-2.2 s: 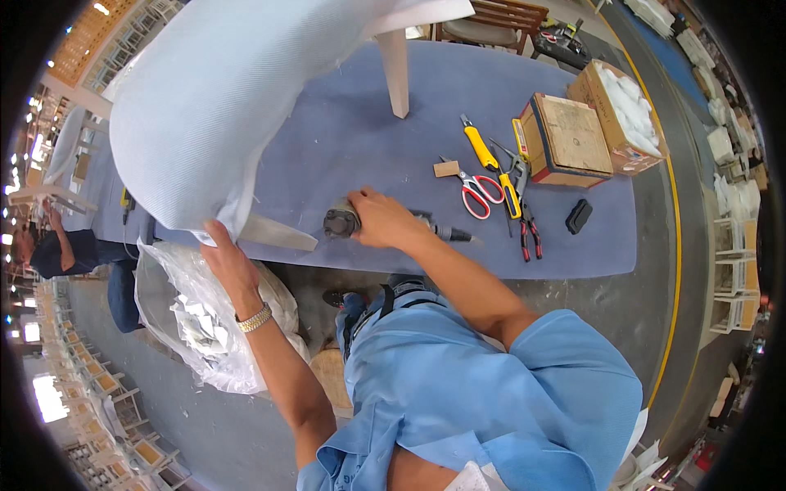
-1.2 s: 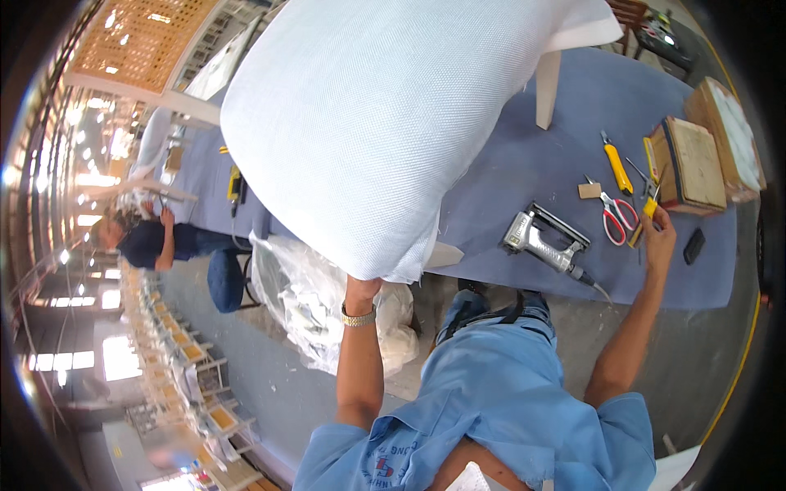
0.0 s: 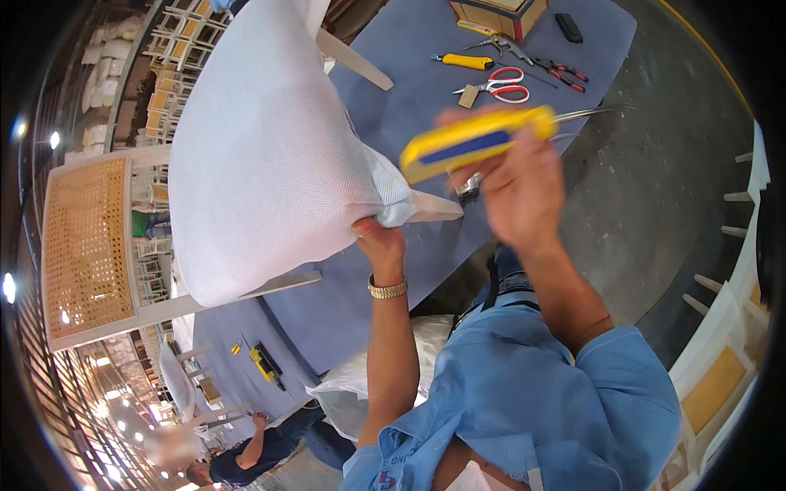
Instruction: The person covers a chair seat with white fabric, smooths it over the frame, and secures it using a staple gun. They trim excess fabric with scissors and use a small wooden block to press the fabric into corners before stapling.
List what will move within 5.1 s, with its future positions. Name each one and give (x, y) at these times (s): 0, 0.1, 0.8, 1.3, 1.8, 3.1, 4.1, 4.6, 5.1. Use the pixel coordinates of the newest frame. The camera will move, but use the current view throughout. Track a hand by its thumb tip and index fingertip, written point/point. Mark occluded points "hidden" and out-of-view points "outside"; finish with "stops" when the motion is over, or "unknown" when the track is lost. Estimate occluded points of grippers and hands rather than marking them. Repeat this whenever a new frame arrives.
wooden chair with white fabric seat and cane back: (264, 172) (264, 168) (292, 160) (287, 184) (232, 186) (250, 110) (240, 126) (238, 134) (239, 126)
yellow and blue screwdriver: (481, 139) (533, 97) (487, 162) (489, 142) (466, 151) stops
thin dark metal rod: (537, 77) (537, 77) (537, 77) (537, 77) hidden (460, 272) (490, 168) (428, 135) (468, 108)
left hand: (339, 227)/(353, 181) (350, 227)/(364, 181) (384, 204)/(385, 186) (394, 246)/(380, 230) (373, 249)/(366, 237) (359, 188)/(352, 148) (348, 193)/(345, 154) (350, 203)/(331, 165) (375, 264)/(360, 255)
right hand: (511, 129)/(471, 115) (524, 121)/(483, 106) (491, 150)/(482, 155) (497, 140)/(503, 132) (538, 86)/(542, 80) (424, 252)/(401, 211) (443, 184)/(404, 179) (387, 189)/(378, 193) (464, 122)/(420, 150)

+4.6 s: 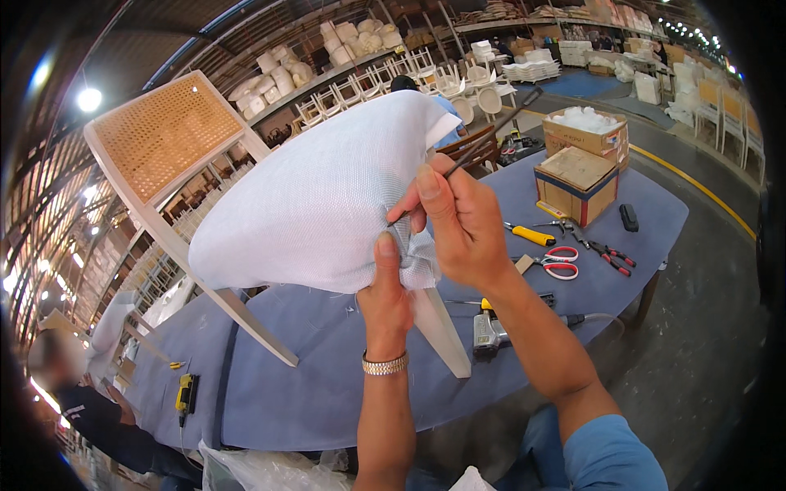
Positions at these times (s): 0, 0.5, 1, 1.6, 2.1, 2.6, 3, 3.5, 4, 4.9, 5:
thin dark metal rod: (467, 156) (501, 152) (498, 263) (489, 292) stops
small wooden block: (523, 263) (523, 263) (517, 265) (511, 268) (492, 209) (419, 213) (426, 219) (427, 217) (429, 216) (474, 225) (492, 264)
left hand: (376, 239)/(379, 221) (360, 323)/(352, 314) (383, 178)/(366, 144) (361, 175)/(360, 155) (351, 167)/(356, 158) (390, 252)/(352, 152) (386, 257)/(355, 153) (389, 254)/(353, 153) (388, 252)/(353, 152) (385, 239)/(344, 161) (371, 229)/(339, 161)
right hand: (418, 177)/(408, 205) (496, 146)/(457, 176) (491, 229)/(483, 245) (528, 276)/(514, 267) (493, 219)/(495, 217) (421, 220)/(432, 221) (427, 229)/(442, 229) (424, 228)/(444, 228) (422, 229)/(442, 229) (479, 232)/(479, 236) (488, 262)/(493, 265)

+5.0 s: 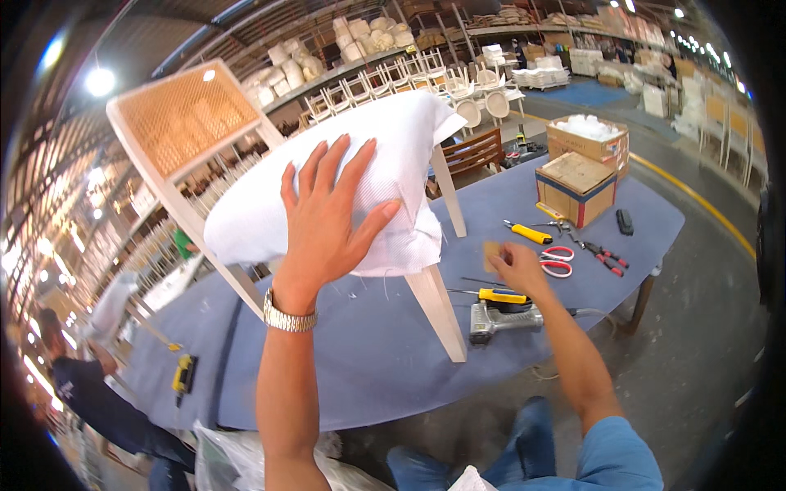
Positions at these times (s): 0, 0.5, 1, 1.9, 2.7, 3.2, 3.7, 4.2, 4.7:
wooden chair with white fabric seat and cane back: (332, 178) (332, 178) (332, 178) (311, 206) (321, 186) stops
thin dark metal rod: (485, 281) (485, 281) (485, 281) (514, 247) (219, 449) (184, 418) (220, 377) (207, 338) (223, 325)
small wooden block: (494, 257) (548, 236) (565, 246) hidden hidden hidden hidden hidden hidden
left hand: (389, 211)/(363, 149) (383, 193)/(362, 146) (383, 198)/(359, 152) (359, 352)/(351, 331) (275, 283)/(302, 252) (273, 287)/(299, 258) (274, 287)/(295, 260) (283, 288)/(298, 260) (286, 286)/(302, 258)
right hand: (490, 254)/(495, 258) (547, 243)/(548, 243) (496, 283)/(496, 277) (519, 237)/(506, 244) (368, 357)/(339, 271) (273, 338)/(284, 310) (282, 305)/(287, 295) (286, 255)/(302, 265) (290, 257)/(304, 271)

